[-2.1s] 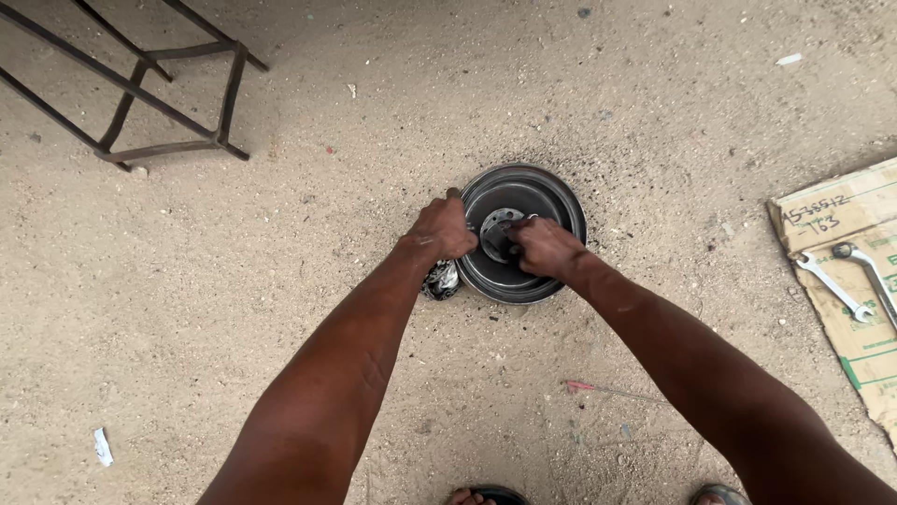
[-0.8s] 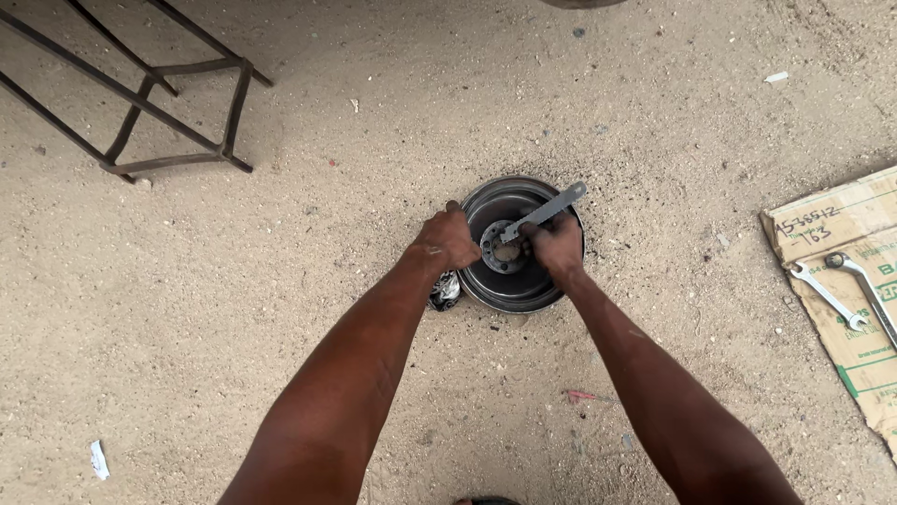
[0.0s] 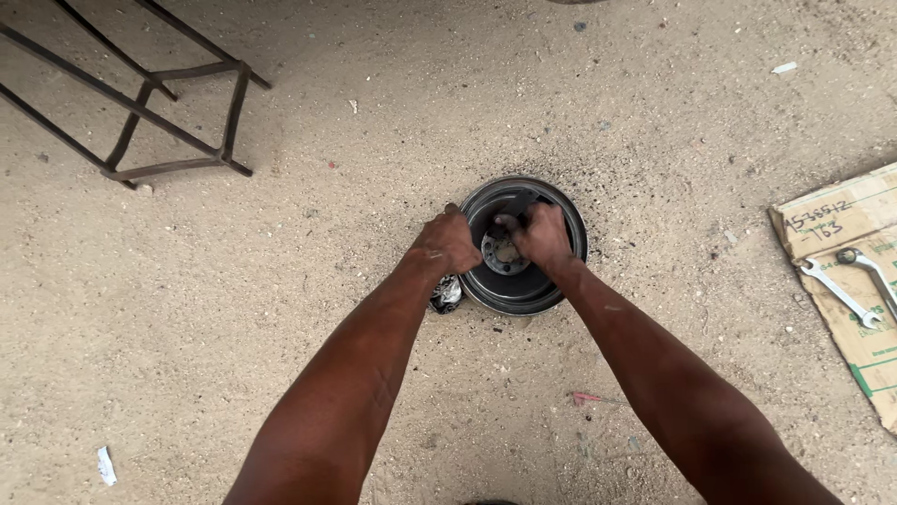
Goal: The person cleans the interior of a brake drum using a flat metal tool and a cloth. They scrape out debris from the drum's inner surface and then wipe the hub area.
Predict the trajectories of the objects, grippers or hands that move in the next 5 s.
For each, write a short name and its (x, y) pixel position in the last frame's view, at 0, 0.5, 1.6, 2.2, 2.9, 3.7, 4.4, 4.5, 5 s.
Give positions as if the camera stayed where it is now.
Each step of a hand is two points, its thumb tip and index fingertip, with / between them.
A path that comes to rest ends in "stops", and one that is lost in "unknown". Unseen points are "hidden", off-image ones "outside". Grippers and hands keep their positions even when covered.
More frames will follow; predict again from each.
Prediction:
dark metal brake drum: (520, 245) (520, 245) (519, 246) (518, 246) (517, 250) (508, 251) (506, 256) (498, 259) (500, 262)
flat metal scraper blade: (520, 222) (499, 228) (504, 232) (532, 260) (518, 284) (595, 253) (593, 257) (604, 255) (577, 266)
leopard-print cloth: (446, 293) (447, 293) (444, 295) (442, 293) (439, 289) (431, 306) (423, 310) (409, 325) (360, 258)
left hand: (479, 260)/(450, 226) (481, 263)/(448, 223) (478, 262)/(448, 231) (479, 260)/(457, 254) (480, 273)/(454, 240) (477, 286)/(445, 267) (463, 287)/(447, 275) (462, 302)/(447, 292) (444, 271)/(435, 223)
right hand: (499, 223)/(498, 218) (493, 248)/(500, 242) (502, 255)/(516, 245) (526, 259)/(527, 250) (515, 279)/(519, 270) (568, 269)/(568, 269) (564, 266)/(561, 267) (575, 264)/(579, 266) (553, 288)/(557, 287)

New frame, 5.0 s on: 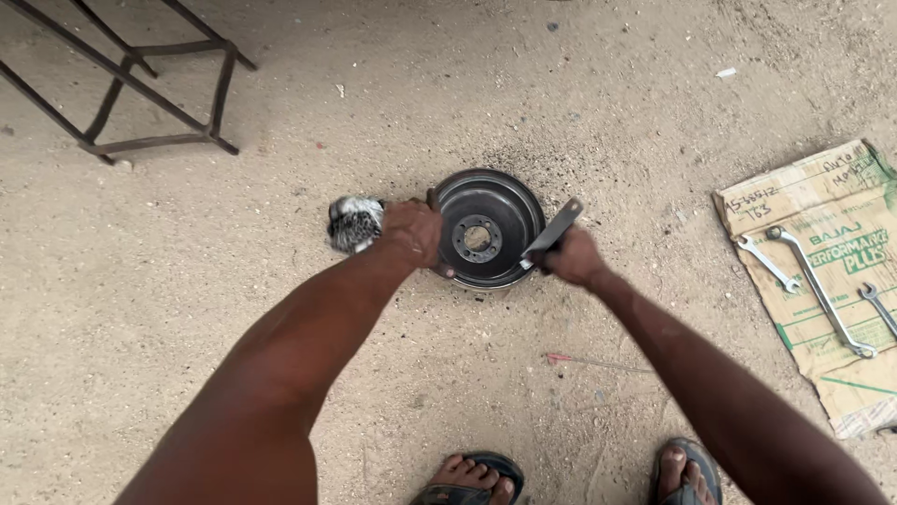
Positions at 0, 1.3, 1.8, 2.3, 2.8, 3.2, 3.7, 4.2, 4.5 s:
flat metal scraper blade: (552, 233) (561, 214) (538, 233) (538, 237) (543, 244) (562, 228) (561, 231) (548, 241) (530, 248)
leopard-print cloth: (356, 224) (395, 248) (395, 239) (392, 235) (397, 238) (396, 244) (400, 251) (409, 263) (408, 270)
left hand: (434, 237)/(426, 193) (500, 296)/(441, 262) (476, 294)/(473, 194) (497, 296)/(457, 207) (505, 298)/(456, 220) (513, 288)/(444, 266) (524, 286)/(455, 246) (441, 220)/(421, 212) (434, 231)/(413, 228)

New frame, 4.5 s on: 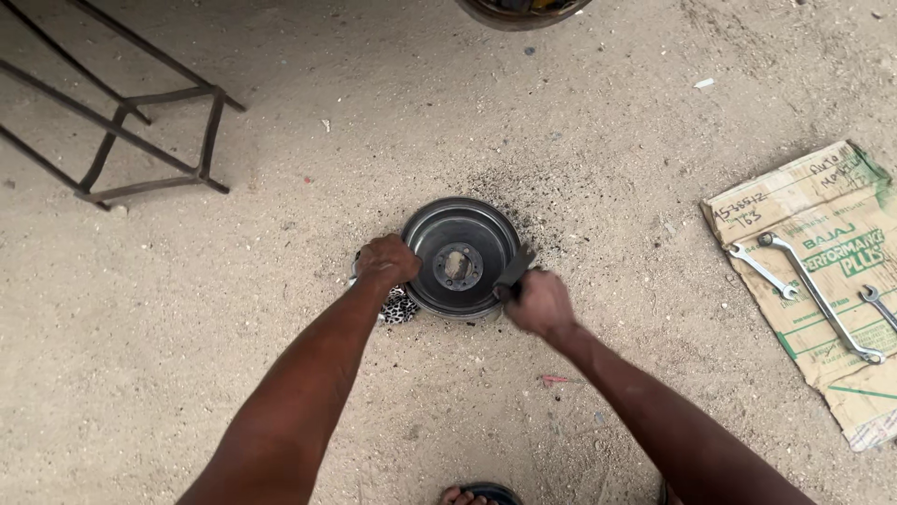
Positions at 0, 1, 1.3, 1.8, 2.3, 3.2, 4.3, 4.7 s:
dark metal brake drum: (461, 258) (458, 262) (457, 263) (455, 263) (452, 264) (452, 264) (451, 269) (446, 270)
flat metal scraper blade: (513, 272) (538, 259) (522, 277) (528, 271) (523, 273) (502, 287) (533, 277) (530, 263)
leopard-print cloth: (394, 300) (390, 306) (392, 310) (401, 317) (403, 322) (384, 307) (383, 312) (376, 307)
left hand: (418, 260)/(398, 257) (416, 288)/(400, 273) (421, 293)/(397, 276) (420, 295)/(397, 284) (420, 286)/(407, 285) (404, 241)/(377, 247) (404, 289)/(402, 291) (403, 273)/(397, 275)
right hand: (514, 284)/(517, 290) (517, 278)/(516, 283) (513, 278)/(507, 287) (507, 289)/(508, 293) (500, 293)/(499, 292) (488, 304)/(494, 303) (506, 294)/(507, 299) (505, 287)/(512, 287)

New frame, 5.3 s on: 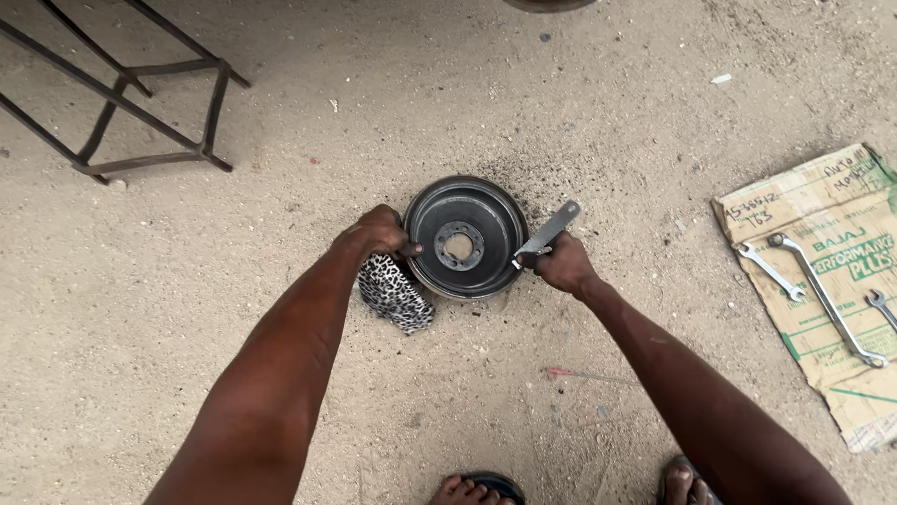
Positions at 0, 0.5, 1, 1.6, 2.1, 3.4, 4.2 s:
dark metal brake drum: (465, 238) (468, 239) (468, 238) (466, 243) (455, 244) (448, 246) (456, 252)
flat metal scraper blade: (547, 233) (519, 255) (549, 245) (530, 271) (531, 243) (510, 246) (534, 247)
left hand: (424, 250)/(405, 246) (426, 253)/(401, 240) (423, 255)/(403, 251) (427, 226)/(406, 225) (412, 253)/(407, 259) (407, 268)/(406, 275) (420, 241)/(407, 246)
right hand: (523, 261)/(527, 254) (485, 274)/(488, 267) (523, 263)/(523, 261) (513, 270)/(513, 274) (513, 260)/(511, 262) (498, 271)/(497, 269) (513, 271)/(516, 261)

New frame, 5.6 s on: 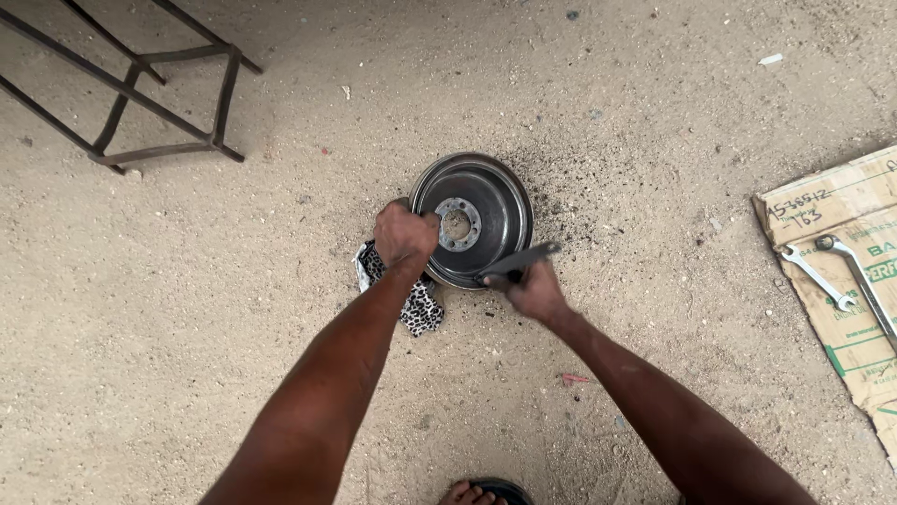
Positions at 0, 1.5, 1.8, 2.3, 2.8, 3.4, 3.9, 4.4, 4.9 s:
dark metal brake drum: (471, 220) (470, 219) (462, 219) (444, 224) (461, 222) stops
flat metal scraper blade: (520, 261) (533, 263) (530, 257) (528, 235) (523, 252) (520, 261) (527, 253) (544, 244) (520, 267)
left hand: (427, 216)/(406, 216) (434, 217)/(412, 224) (423, 223)/(410, 228) (412, 246)/(380, 243) (411, 213)/(409, 222) (425, 214)/(413, 221) (418, 213)/(400, 211) (419, 216)/(406, 218) (422, 220)/(414, 220)
right hand: (486, 280)/(491, 276) (497, 272)/(504, 273) (498, 271)/(502, 271) (501, 257)/(505, 253) (492, 272)/(496, 265) (489, 273)/(495, 267) (487, 269)/(488, 264) (502, 261)/(506, 257) (483, 280)/(492, 280)

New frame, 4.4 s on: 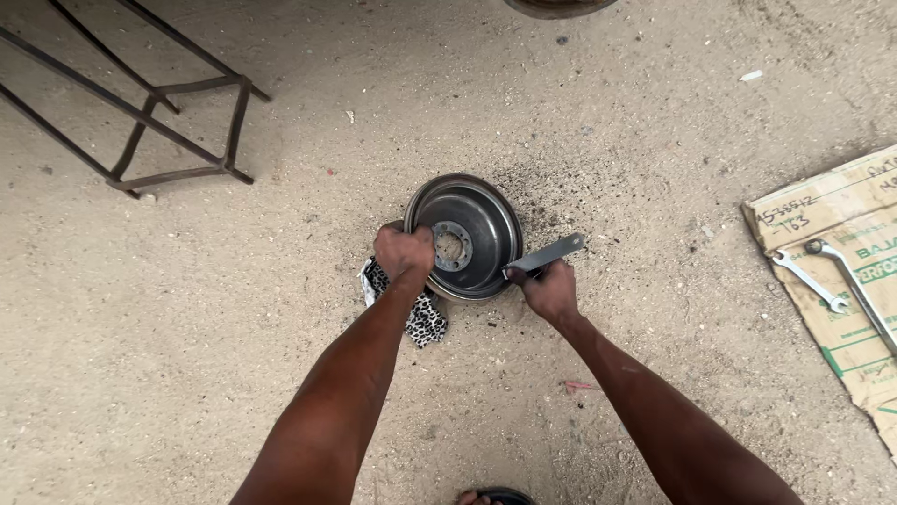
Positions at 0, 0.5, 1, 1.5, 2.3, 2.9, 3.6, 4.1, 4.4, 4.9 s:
flat metal scraper blade: (545, 255) (523, 278) (545, 265) (503, 230) (497, 264) (493, 260) (461, 267) (486, 242) (490, 247) (519, 231)
left hand: (425, 231)/(413, 234) (428, 234)/(420, 235) (434, 235)/(426, 220) (441, 237)/(427, 219) (437, 238)/(423, 212) (437, 244)/(416, 215) (430, 249)/(412, 227) (435, 244)/(417, 221) (438, 244)/(418, 219) (420, 214)/(405, 219)
right hand: (505, 272)/(509, 269) (487, 291)/(496, 291) (513, 272)/(507, 273) (490, 251)/(492, 246) (490, 275)/(493, 277) (489, 266)/(495, 269) (471, 277)/(478, 273) (485, 257)/(502, 260) (491, 256)/(506, 259) (487, 244)/(493, 249)

